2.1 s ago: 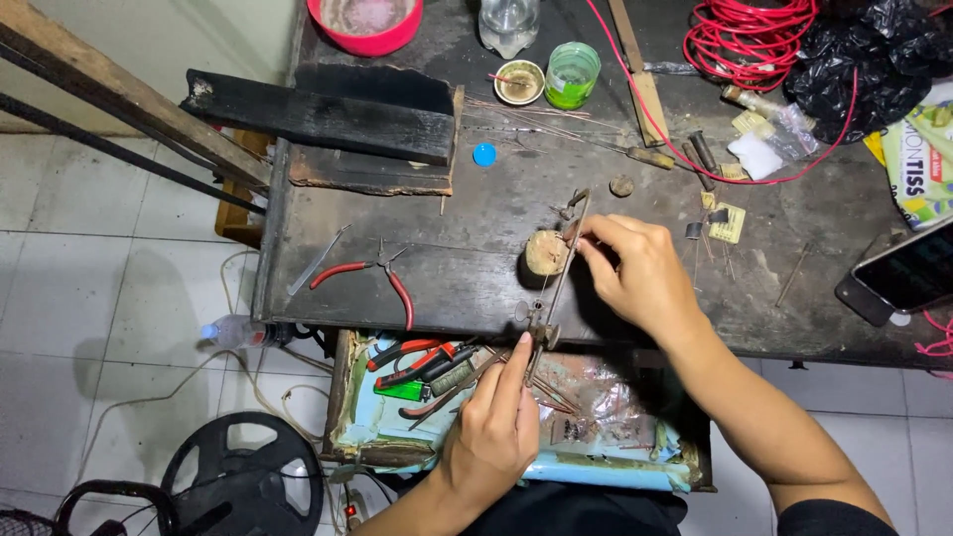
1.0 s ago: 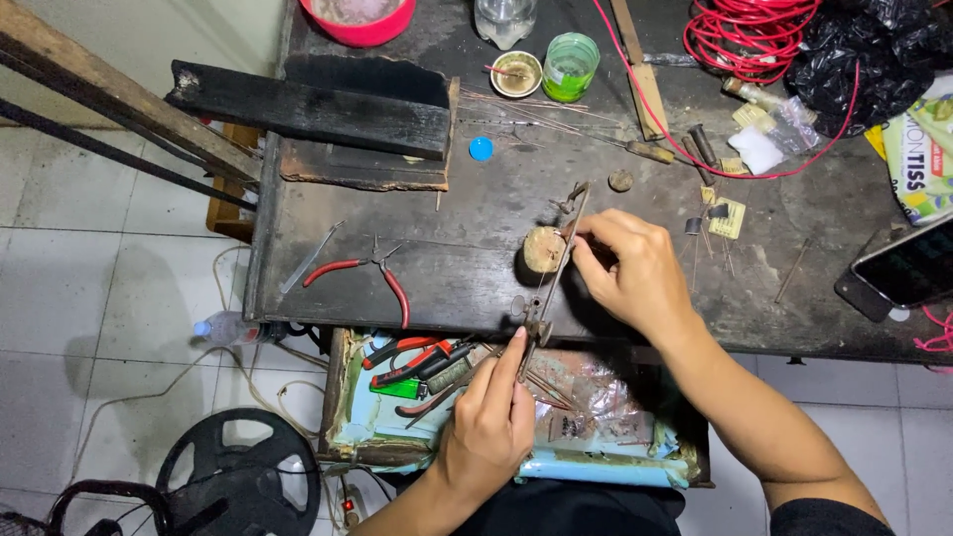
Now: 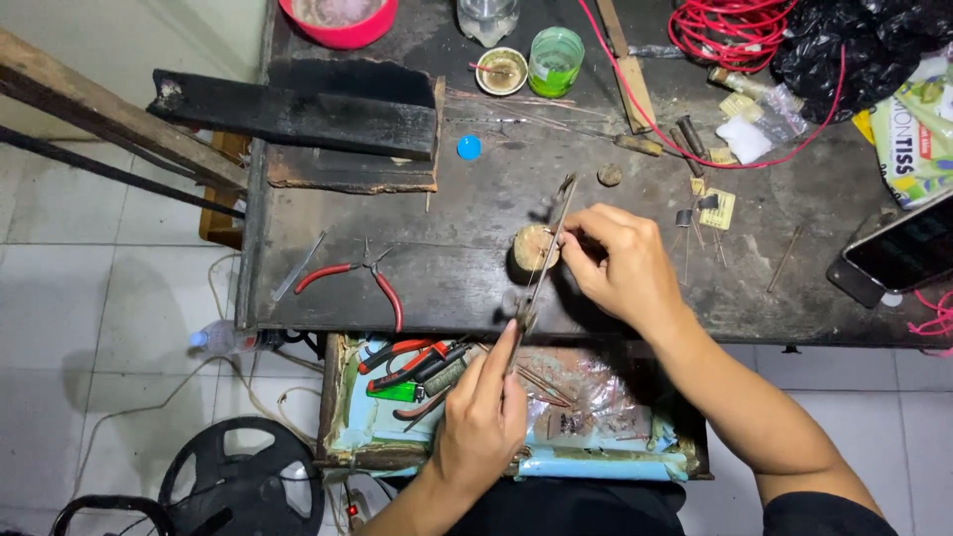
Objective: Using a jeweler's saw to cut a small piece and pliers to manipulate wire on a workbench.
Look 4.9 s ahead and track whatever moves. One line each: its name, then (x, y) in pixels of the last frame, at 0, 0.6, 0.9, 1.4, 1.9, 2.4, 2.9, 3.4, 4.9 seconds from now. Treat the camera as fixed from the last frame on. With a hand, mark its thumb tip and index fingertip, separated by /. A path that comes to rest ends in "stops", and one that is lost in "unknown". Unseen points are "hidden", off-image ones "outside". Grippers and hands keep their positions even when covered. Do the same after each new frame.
jeweler's saw with wooden handle: (536, 283) (424, 280) (430, 279) (424, 279) (425, 261) (428, 245) stops
combination pliers with red and black handles: (424, 356) (424, 356) (424, 356) (424, 356) (424, 356) (424, 356) (424, 356) (507, 371) (470, 407)
small copper wire coil: (557, 237) (558, 227) (557, 225) (552, 224) (638, 222) (629, 256) hidden hidden (561, 237)
thin straight metal rod: hidden (599, 237) (599, 237) (592, 238) (670, 248) (679, 267) (691, 289) stops
left hand: (509, 373)/(510, 326) (437, 354)/(429, 317) (443, 353)/(438, 317) (436, 349)/(430, 316) (429, 319)/(423, 298) (401, 297)/(392, 278) (470, 368)/(469, 351) (470, 362)/(471, 346) (434, 408)/(438, 368)
right hand: (565, 232)/(566, 231) (573, 224)/(564, 213) (570, 228)/(560, 219) (567, 231)/(556, 221) (645, 231)/(643, 217) (635, 252)/(631, 246) (609, 317)/(603, 311) (733, 295)/(734, 288) (573, 231)/(561, 221)

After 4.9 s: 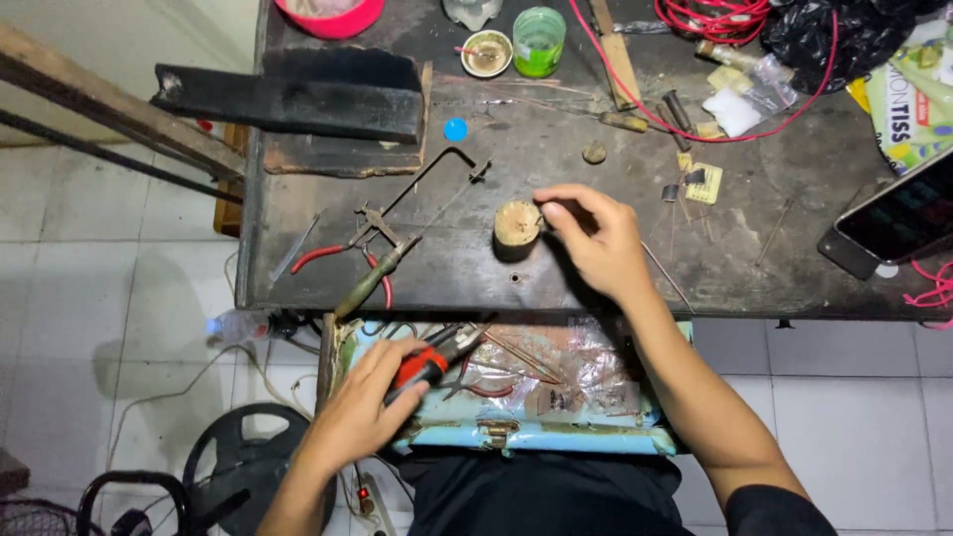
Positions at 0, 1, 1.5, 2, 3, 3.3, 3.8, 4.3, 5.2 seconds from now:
combination pliers with red and black handles: (429, 362) (578, 179) (578, 187) (597, 178) (563, 188) (565, 189) (613, 191) (582, 187) (608, 183)
left hand: (421, 383)/(426, 345) (499, 258)/(508, 224) (500, 258)/(508, 224) (503, 245)/(512, 208) (488, 244)/(495, 210) (493, 248)/(502, 218) (509, 262)/(522, 224) (496, 246)/(504, 213) (504, 257)/(516, 219)
right hand: (550, 206)/(539, 198) (542, 220)/(553, 173) (542, 221)/(556, 171) (542, 220)/(554, 170) (536, 216)/(526, 199) (538, 220)/(545, 192) (538, 221)/(547, 189) (538, 217)/(533, 189) (537, 221)/(541, 192)

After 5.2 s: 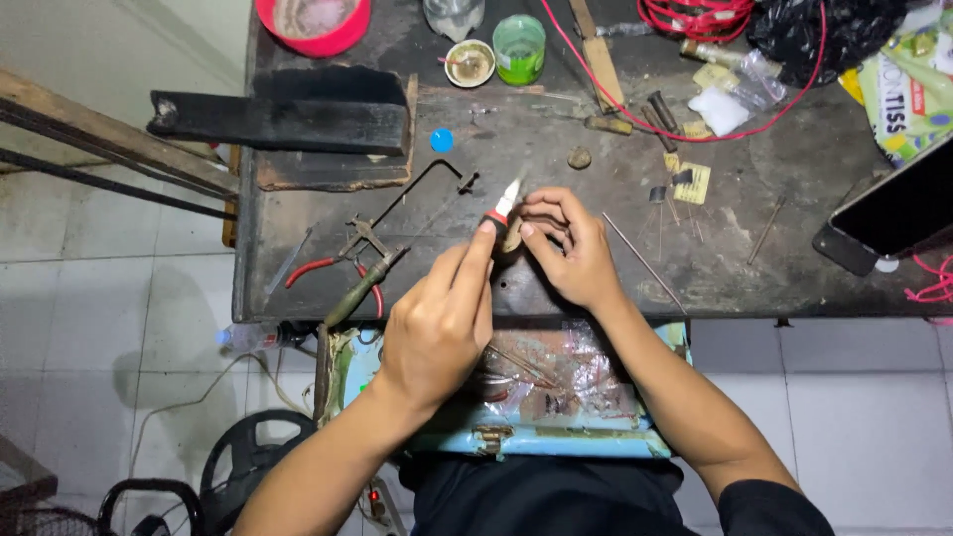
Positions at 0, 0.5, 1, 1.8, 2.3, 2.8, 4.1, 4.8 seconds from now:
combination pliers with red and black handles: (494, 220) (499, 228) (499, 213) (500, 218) (474, 221) (409, 341) (419, 355) (421, 359)
left hand: (485, 267)/(495, 229) (487, 273)/(502, 234) (484, 265)/(500, 226) (486, 263)/(500, 225) (462, 265)/(468, 230) (400, 372)/(387, 345) (412, 387)/(407, 355) (427, 381)/(420, 355)
right hand: (525, 228)/(528, 198) (527, 228)/(530, 202) (526, 228)/(531, 202) (527, 227)/(531, 202) (525, 225)/(519, 201) (526, 224)/(512, 211) (508, 211)/(511, 212) (514, 206)/(516, 211)

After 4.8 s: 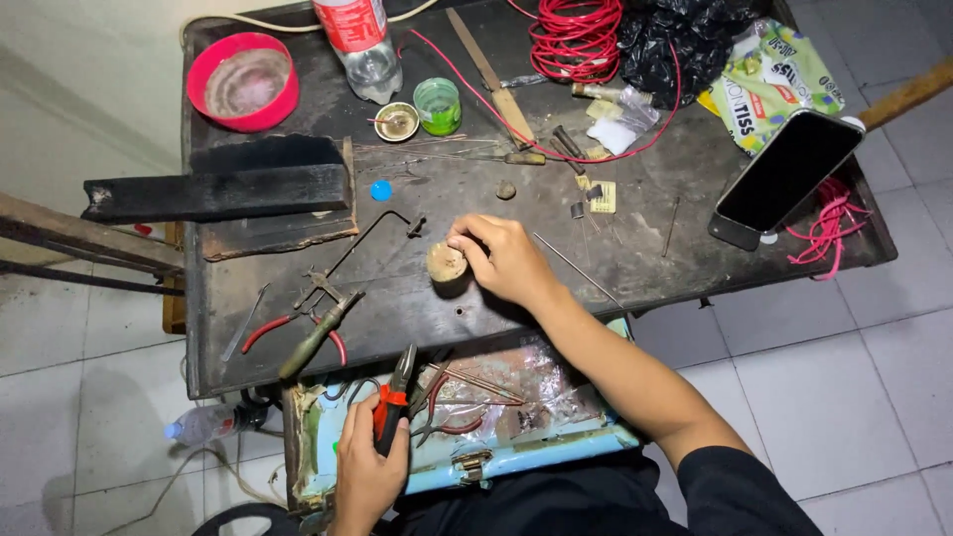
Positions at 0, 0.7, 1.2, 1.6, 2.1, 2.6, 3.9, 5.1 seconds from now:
small copper wire coil: (450, 243) (452, 238) (451, 237) (462, 218) (557, 322) (504, 335) (581, 296) (553, 232)
left hand: (401, 419)/(390, 395) (402, 416)/(388, 396) (402, 416)/(389, 397) (403, 419)/(391, 396) (387, 416)/(383, 403) (406, 422)/(405, 403) (416, 421)/(432, 413) (399, 410)/(405, 400)
right hand: (455, 236)/(457, 240) (458, 234)/(459, 239) (458, 235)/(460, 238) (474, 210)/(469, 218) (562, 318)/(558, 312) (514, 338)/(510, 331) (589, 292)/(589, 289) (554, 228)/(553, 229)

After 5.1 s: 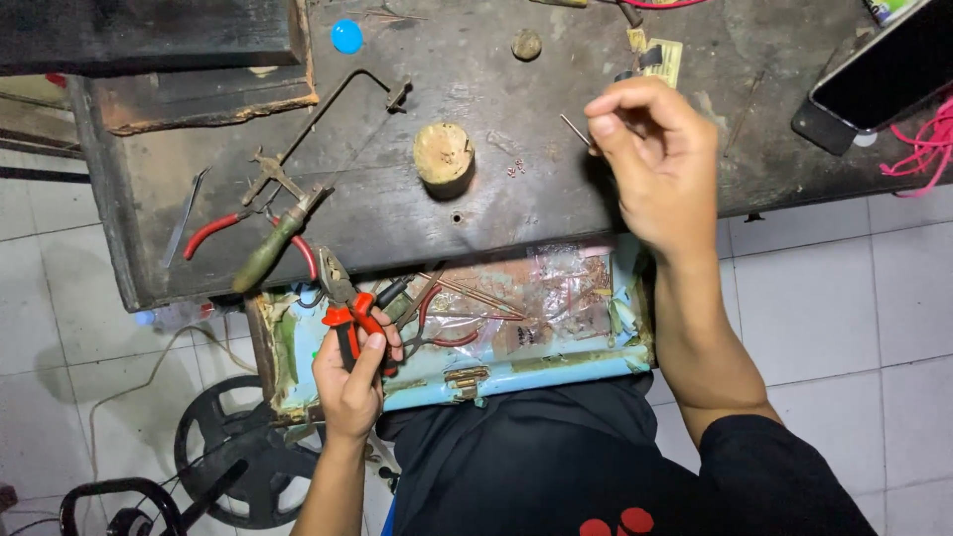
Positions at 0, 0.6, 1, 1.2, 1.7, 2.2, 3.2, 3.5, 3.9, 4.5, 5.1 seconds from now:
combination pliers with red and black handles: (353, 313) (357, 311) (357, 312) (361, 311) (362, 310) (388, 280) (419, 140) (417, 136) (418, 133) (382, 144) (396, 333)
small copper wire coil: (594, 118) (568, 73) (466, 91) (450, 117) (442, 121) (455, 125) (462, 127) (461, 134) (463, 133) (461, 126) (448, 120)
left hand: (379, 335)/(386, 322) (383, 333)/(389, 322) (385, 334)/(391, 320) (387, 332)/(393, 320) (389, 332)/(394, 322) (408, 310)/(371, 256) (414, 197)/(418, 140) (410, 194)/(413, 138) (416, 196)/(420, 145) (380, 215)/(385, 164) (388, 364)/(380, 331)
right hand: (597, 112)/(594, 114) (566, 72)/(575, 55) (469, 86)/(480, 59) (457, 107)/(471, 80) (449, 116)/(461, 92) (461, 122)/(463, 95) (466, 133)/(486, 107) (466, 134)/(485, 106) (466, 136)/(485, 109) (468, 132)/(461, 111) (453, 120)/(446, 113)

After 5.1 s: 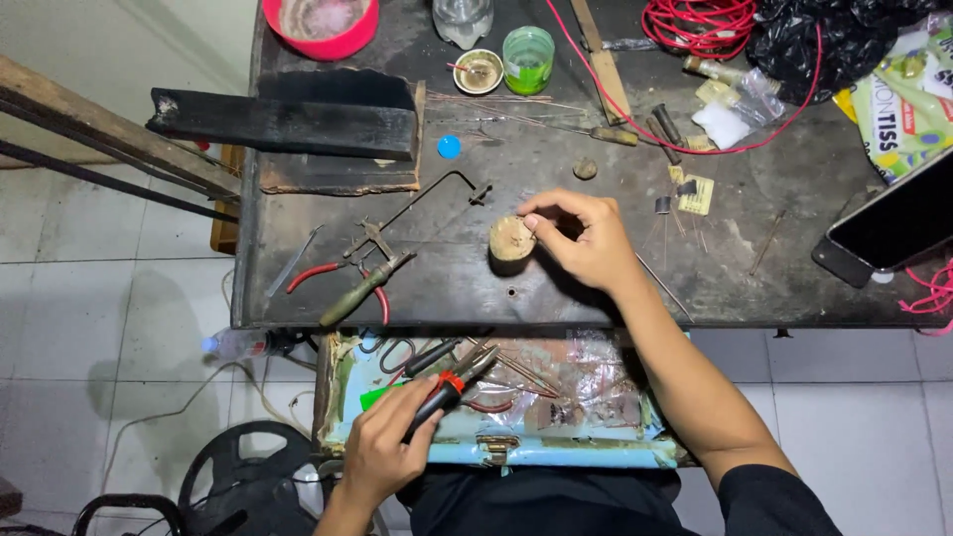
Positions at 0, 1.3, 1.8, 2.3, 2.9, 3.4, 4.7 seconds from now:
jeweler's saw with wooden handle: (398, 241) (398, 241) (392, 234) (447, 294) (507, 287) (511, 282) (501, 277)
combination pliers with red and black handles: (450, 384) (421, 366) stops
small copper wire coil: (524, 217) (609, 228) (553, 224) (530, 227) stops
thin straight metal rod: (654, 275) (621, 240) (590, 231) (556, 235) hidden hidden hidden
left hand: (437, 412)/(435, 380) (366, 316)/(340, 290) (364, 295)/(363, 289) (463, 374)/(452, 337) (482, 368)/(483, 320) (481, 370)/(482, 317) (476, 365)/(476, 315)
right hand: (528, 218)/(524, 213) (612, 235)/(613, 213) (572, 225)/(564, 218) (540, 228)/(531, 224) stops

